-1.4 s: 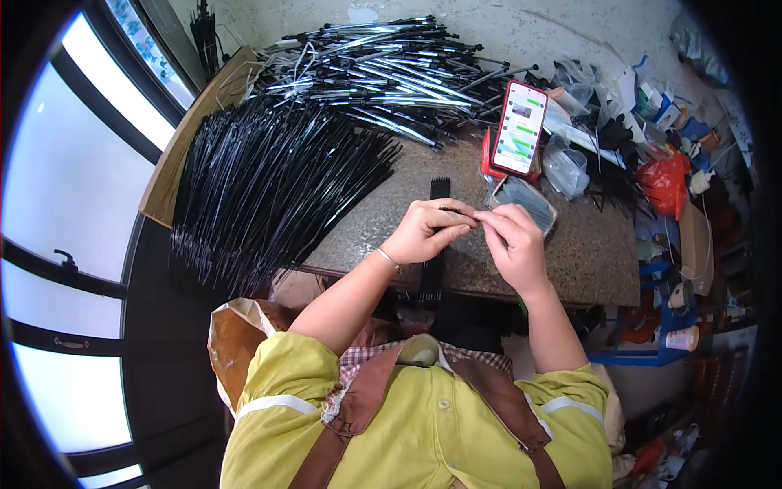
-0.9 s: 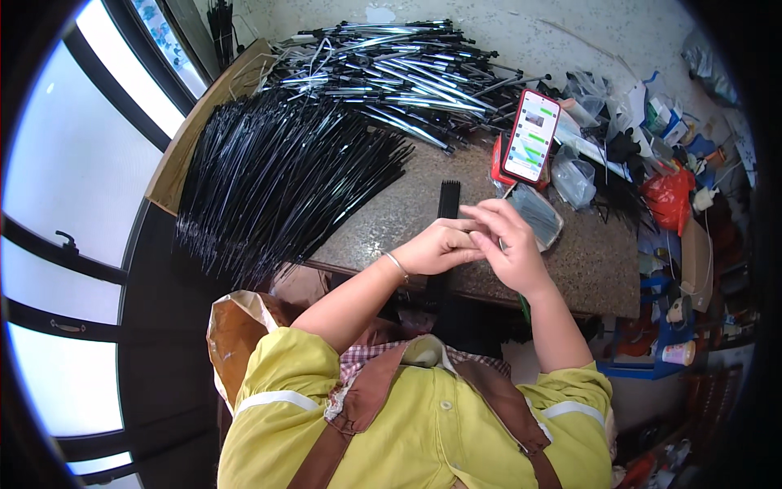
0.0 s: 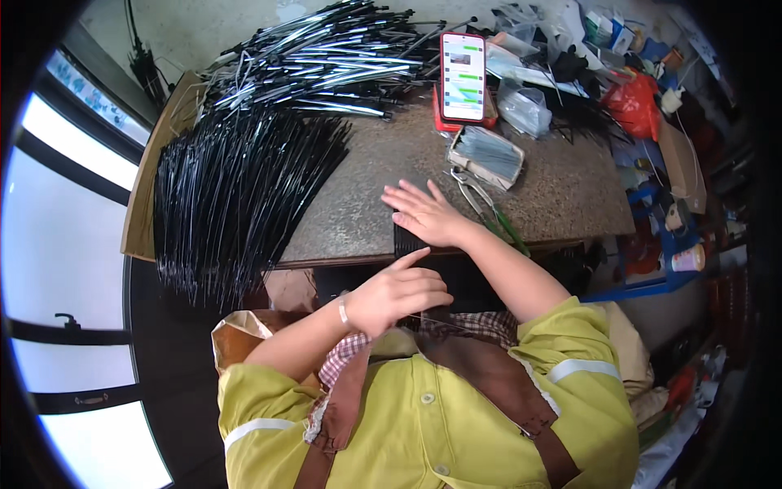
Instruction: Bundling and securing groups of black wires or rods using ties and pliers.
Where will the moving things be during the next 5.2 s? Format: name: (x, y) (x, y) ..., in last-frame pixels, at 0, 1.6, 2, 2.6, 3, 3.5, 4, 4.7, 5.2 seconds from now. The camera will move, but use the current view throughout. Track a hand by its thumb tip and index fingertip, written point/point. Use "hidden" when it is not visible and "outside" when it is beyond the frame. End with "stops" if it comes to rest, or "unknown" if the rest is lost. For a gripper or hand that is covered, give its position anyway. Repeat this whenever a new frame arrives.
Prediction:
bundle of black umbrella ribs: (409, 248) (369, 276) (364, 277) (356, 281) (345, 287) (333, 284) (302, 96) (408, 36) (529, 298)
metal umbrella shaft with black cap: hidden hidden hidden hidden hidden hidden hidden outside (358, 174)
thin metal tie wire: (440, 322) (345, 350) (337, 364) (345, 360) (352, 350) (353, 333) hidden hidden hidden
thin metal tie wire: hidden hidden (429, 225) (416, 223) (432, 226) (414, 219) hidden hidden hidden
left hand: (409, 334)/(443, 294) (389, 294)/(394, 267) (382, 302)/(389, 279) (384, 307)/(391, 276) (381, 302)/(389, 269) (380, 287)/(387, 262) (445, 153)/(436, 110) outside (354, 79)/(357, 26)
right hand: (395, 222)/(386, 195) (493, 197)/(492, 194) (439, 233)/(439, 229) (431, 233)/(426, 223) (455, 229)/(448, 223) (433, 223)/(424, 220) (476, 89)/(436, 75) (488, 56)/(459, 51) (504, 114)/(471, 67)

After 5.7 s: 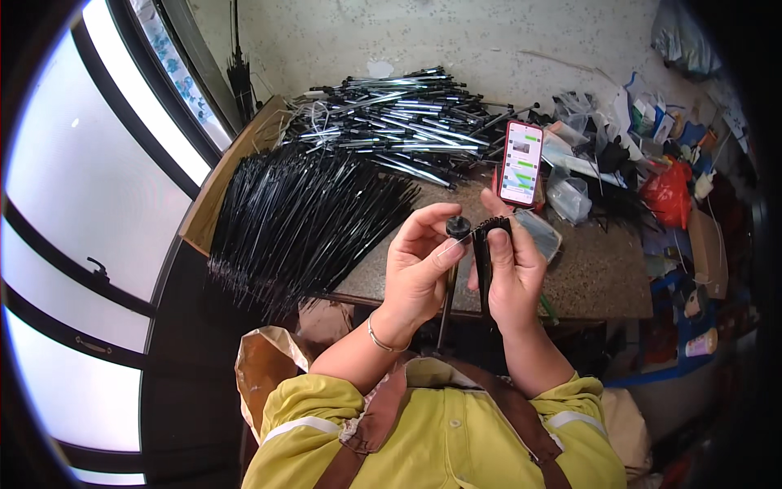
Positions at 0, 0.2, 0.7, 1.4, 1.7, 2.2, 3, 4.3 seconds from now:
bundle of black umbrella ribs: (485, 267) (483, 265) (494, 244) (503, 230) (501, 230) (477, 226) (472, 195) (400, 290)
metal umbrella shaft with black cap: (451, 279) (452, 278) (477, 206) (497, 188) (497, 184) (481, 172) (478, 157) (394, 275)
thin metal tie wire: hidden hidden (493, 211) (487, 198) (491, 191) (497, 174) hidden (412, 295)
left hand: (458, 244)/(454, 207) (458, 245)/(456, 208) (485, 223)/(472, 178) (498, 200)/(502, 166) (500, 199)/(509, 167) (463, 175)/(488, 162) (473, 158)/(477, 135) (454, 287)/(427, 280)
right hand: (496, 232)/(485, 195) (495, 231)/(484, 195) (509, 211)/(505, 165) (526, 191)/(531, 151) (526, 197)/(537, 154) (504, 187)/(517, 141) (490, 187)/(488, 167) (491, 311)/(504, 281)

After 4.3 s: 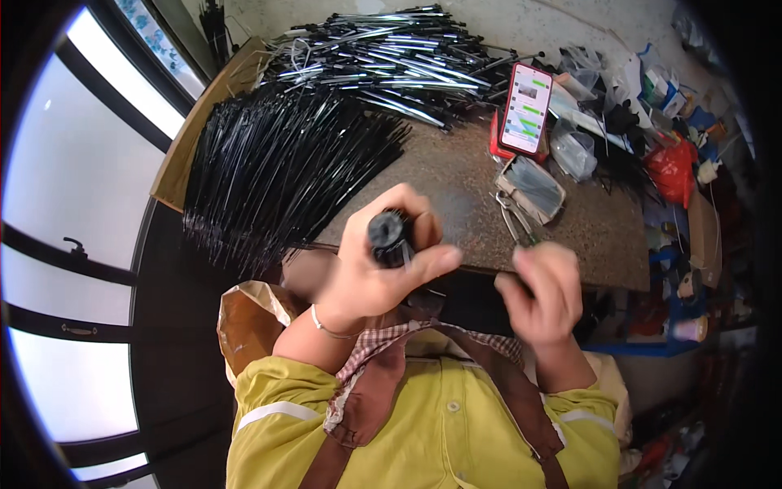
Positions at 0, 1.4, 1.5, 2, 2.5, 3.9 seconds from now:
bundle of black umbrella ribs: (392, 248) (390, 210) (388, 199) (414, 200) (403, 198) (383, 208)
metal umbrella shaft with black cap: (386, 230) (395, 190) (393, 181) (421, 184) (404, 181) (384, 192)
green-handled pliers: (522, 232) (495, 219) (469, 243) (482, 269) (474, 253) (497, 195)
thin metal tie wire: (407, 254) (422, 196) (419, 190) (452, 199) hidden hidden
left hand: (459, 248)/(426, 237) (440, 223)/(419, 190) (439, 219)/(420, 179) (441, 223)/(439, 176) (475, 230)/(434, 185) (452, 213)/(423, 184)
right hand: (496, 275)/(515, 242) (511, 252)/(521, 221) (500, 302)/(496, 268) (486, 340)/(465, 318) (481, 311)/(461, 277) (501, 242)/(510, 229)

